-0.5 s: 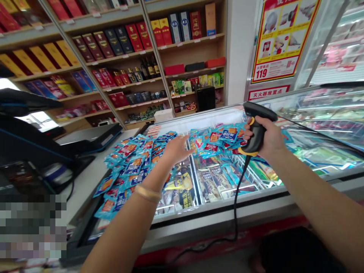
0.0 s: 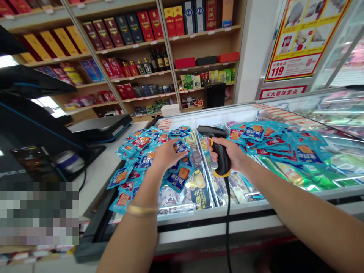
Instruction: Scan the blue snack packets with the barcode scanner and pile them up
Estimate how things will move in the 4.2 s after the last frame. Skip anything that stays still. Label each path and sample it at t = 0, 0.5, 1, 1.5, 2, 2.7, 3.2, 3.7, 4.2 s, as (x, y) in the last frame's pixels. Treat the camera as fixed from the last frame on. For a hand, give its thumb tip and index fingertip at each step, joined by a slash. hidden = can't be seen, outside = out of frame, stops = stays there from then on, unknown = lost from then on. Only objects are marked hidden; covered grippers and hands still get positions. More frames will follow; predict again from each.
black and yellow barcode scanner: (220, 150) (222, 159) (221, 159) (290, 131) (302, 134) (226, 142) (226, 149) (226, 155) (227, 154)
blue snack packet: (180, 147) (175, 138) (175, 137) (229, 124) hidden hidden hidden hidden hidden
blue snack packet: hidden hidden hidden hidden hidden (184, 152) (183, 147) (181, 140) (185, 142)
left hand: (188, 152)/(181, 141) (166, 126)/(179, 131) (167, 126)/(178, 131) (235, 129)/(230, 117) (267, 134)/(259, 122) (189, 152)/(182, 142) unknown
right hand: (211, 139)/(211, 144) (212, 149)/(210, 153) (211, 149)/(210, 154) (282, 118)/(279, 123) (301, 121)/(297, 126) (220, 129)/(219, 134) (219, 139)/(218, 144) (217, 146)/(215, 150) (217, 144)/(215, 149)

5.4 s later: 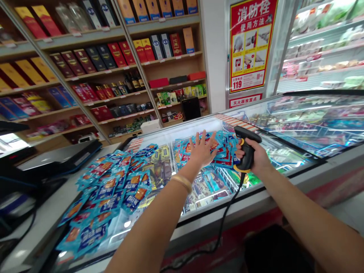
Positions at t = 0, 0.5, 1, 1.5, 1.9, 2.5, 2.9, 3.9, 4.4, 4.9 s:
black and yellow barcode scanner: (246, 149) (233, 154) (226, 158) (182, 169) (176, 167) (178, 169) (178, 169) (174, 172) (175, 168) (236, 144)
blue snack packet: hidden hidden hidden hidden hidden hidden (94, 212) (148, 162) (149, 158) (213, 170)
left hand: (218, 151)/(215, 134) (208, 171)/(203, 149) (183, 177)/(168, 152) (130, 221)/(121, 194) (153, 193)/(136, 179) (112, 215)/(108, 197) (91, 226)/(98, 211) (150, 167)/(151, 164) (148, 161)/(152, 157) (213, 172)/(214, 159)
right hand: (244, 139)/(242, 142) (230, 146)/(231, 148) (221, 149)/(221, 151) (176, 160)/(177, 164) (169, 159)/(171, 163) (171, 161)/(172, 165) (171, 161)/(172, 165) (166, 164)/(167, 168) (169, 158)/(170, 163) (231, 135)/(231, 138)

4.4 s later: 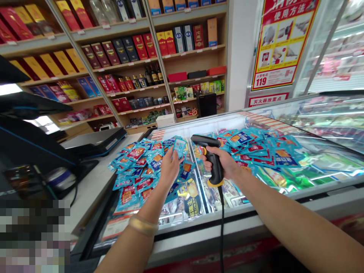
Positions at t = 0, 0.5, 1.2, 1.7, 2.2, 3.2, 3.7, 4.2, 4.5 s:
black and yellow barcode scanner: (212, 159) (282, 140) (254, 138) (204, 158) (208, 158) (206, 163) (237, 146) (284, 147) (274, 143)
blue snack packet: (180, 147) (248, 166) hidden hidden hidden hidden hidden hidden hidden
blue snack packet: hidden hidden hidden (157, 149) (161, 147) (171, 151) (197, 149) hidden hidden
left hand: (179, 150)/(182, 146) (249, 168)/(248, 155) (197, 151)/(192, 138) (171, 162)/(162, 147) (170, 150)/(162, 137) (167, 145)/(173, 142) (203, 154)/(199, 135) (252, 168)/(255, 155) (231, 155)/(234, 141)
right hand: (206, 148)/(206, 153) (277, 129)/(275, 133) (249, 127)/(246, 131) (196, 149)/(195, 153) (202, 149)/(201, 152) (198, 153)/(198, 158) (230, 136)/(228, 140) (278, 137)/(276, 140) (269, 132)/(266, 135)

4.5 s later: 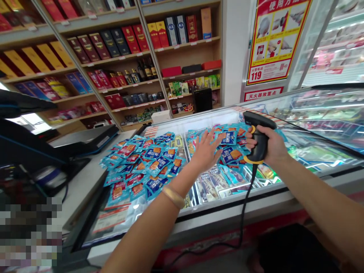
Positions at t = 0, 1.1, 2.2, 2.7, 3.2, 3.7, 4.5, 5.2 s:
black and yellow barcode scanner: (259, 137) (199, 153) (195, 161) (212, 143) (267, 138) (254, 133) (202, 150) (200, 152)
blue snack packet: hidden (149, 144) (155, 146) (173, 136) hidden hidden hidden hidden
left hand: (219, 150)/(223, 136) (150, 146)/(155, 146) (157, 146)/(157, 144) (171, 142)/(173, 134) (239, 159)/(230, 138) (210, 149)/(201, 130) (162, 155)/(157, 143) (152, 147)/(152, 142)
right hand: (254, 127)/(252, 130) (192, 144)/(192, 148) (185, 153)/(186, 157) (205, 133)/(205, 138) (263, 127)/(262, 131) (250, 122)/(249, 126) (196, 141)/(196, 145) (194, 143)/(194, 147)

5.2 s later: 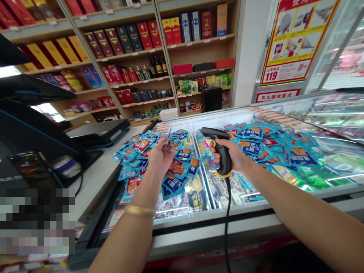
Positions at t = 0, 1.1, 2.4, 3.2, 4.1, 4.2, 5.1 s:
black and yellow barcode scanner: (221, 151) (221, 154) (294, 133) (224, 147) (221, 151) (223, 148) (303, 135)
left hand: (167, 142)/(168, 138) (177, 146)/(175, 141) (226, 142)/(216, 129) (177, 133)/(182, 134) (178, 134)/(184, 136) (184, 135)/(185, 133) (265, 146)/(258, 132)
right hand: (214, 140)/(214, 145) (215, 144)/(212, 149) (289, 121)/(286, 126) (218, 137)/(216, 141) (213, 142)/(213, 147) (216, 138)/(215, 143) (300, 124)/(296, 128)

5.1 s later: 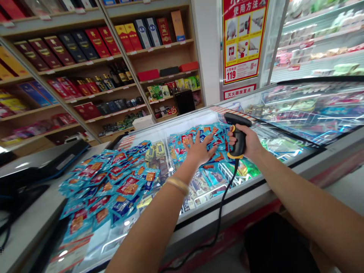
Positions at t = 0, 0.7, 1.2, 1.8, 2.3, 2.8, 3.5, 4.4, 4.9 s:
black and yellow barcode scanner: (238, 135) (192, 143) (177, 158) (175, 163) (172, 167) (172, 167) (210, 139) (239, 136) (166, 160)
blue snack packet: hidden hidden (155, 174) (137, 161) (138, 162) (138, 161) (164, 143) hidden hidden
left hand: (217, 147)/(211, 135) (162, 168)/(150, 149) (160, 179)/(151, 160) (127, 158)/(135, 154) (130, 157)/(137, 151) (132, 157)/(138, 152) (171, 143)/(168, 135) (190, 140)/(186, 128) (150, 189)/(153, 172)
right hand: (234, 126)/(233, 129) (185, 133)/(188, 138) (171, 149)/(172, 153) (165, 155)/(167, 159) (162, 160)/(164, 164) (161, 160)/(164, 165) (204, 129)/(204, 133) (233, 126)/(233, 129) (157, 151)/(159, 156)

